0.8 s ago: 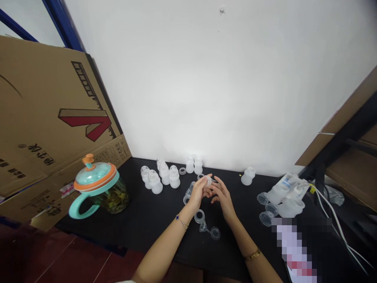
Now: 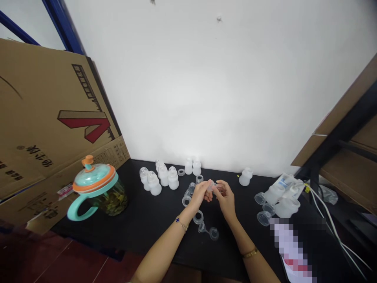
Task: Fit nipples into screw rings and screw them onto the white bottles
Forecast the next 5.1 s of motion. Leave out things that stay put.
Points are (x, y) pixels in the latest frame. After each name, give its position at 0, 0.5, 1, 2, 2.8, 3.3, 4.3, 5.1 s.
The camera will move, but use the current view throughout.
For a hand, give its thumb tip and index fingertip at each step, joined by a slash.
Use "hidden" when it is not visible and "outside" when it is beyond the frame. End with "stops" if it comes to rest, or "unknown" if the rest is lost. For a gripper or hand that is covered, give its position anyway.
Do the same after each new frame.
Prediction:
left hand: (211, 180)/(213, 188) (208, 178)/(213, 189) (209, 179)/(213, 187) (212, 182)/(214, 181) (210, 180)/(213, 184) (209, 179)/(213, 183) (209, 179)/(213, 188) (206, 180)/(208, 182)
right hand: (213, 186)/(214, 184) (213, 187)/(213, 185) (214, 187)/(213, 186) (214, 187)/(214, 185) (214, 187)/(213, 183) (214, 187)/(214, 185) (214, 188)/(213, 188) (225, 181)/(227, 175)

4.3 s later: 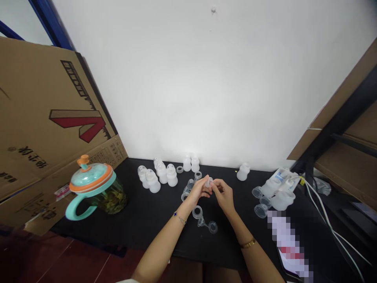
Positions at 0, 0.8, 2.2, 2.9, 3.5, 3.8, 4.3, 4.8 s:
white plastic bottle: (243, 172) (243, 172) (234, 178) (227, 183) (225, 184) (223, 185) (220, 187) (213, 193)
translucent screw ring: (209, 182) (206, 179) (206, 177) stops
clear thin-tipped nipple: (210, 181) (209, 175) (205, 173) stops
left hand: (208, 175)/(212, 183) (205, 176)/(207, 178) (208, 179)/(203, 174) (206, 176)/(205, 170) (203, 174)/(207, 174) stops
right hand: (212, 183)/(211, 183) (223, 177)/(225, 171) (238, 174)/(245, 169) (234, 173)/(228, 169) (232, 173)/(225, 171) (229, 173)/(222, 172) (225, 174)/(218, 172) (214, 179)/(210, 176)

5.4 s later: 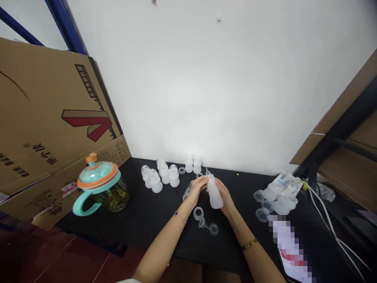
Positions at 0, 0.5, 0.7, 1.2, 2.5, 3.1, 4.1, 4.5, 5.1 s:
white plastic bottle: (214, 194) (210, 192) (210, 189) (209, 188) (210, 187) (209, 187) (214, 192) stops
translucent screw ring: (210, 178) (206, 175) (205, 174) (207, 176) (205, 174) (208, 173) (219, 178) stops
clear thin-tipped nipple: (209, 173) (204, 171) (203, 171) (206, 172) (204, 171) (208, 168) (221, 174) stops
left hand: (209, 178)/(212, 178) (204, 175)/(206, 174) (204, 175)/(206, 173) (208, 178)/(207, 173) (205, 175)/(207, 172) (209, 178)/(211, 174) (220, 190)/(219, 184) stops
right hand: (215, 180)/(212, 177) (211, 184)/(211, 178) (211, 185)/(211, 177) (206, 189)/(211, 177) (207, 187)/(210, 181) (210, 185)/(207, 180) (224, 179)/(218, 175) stops

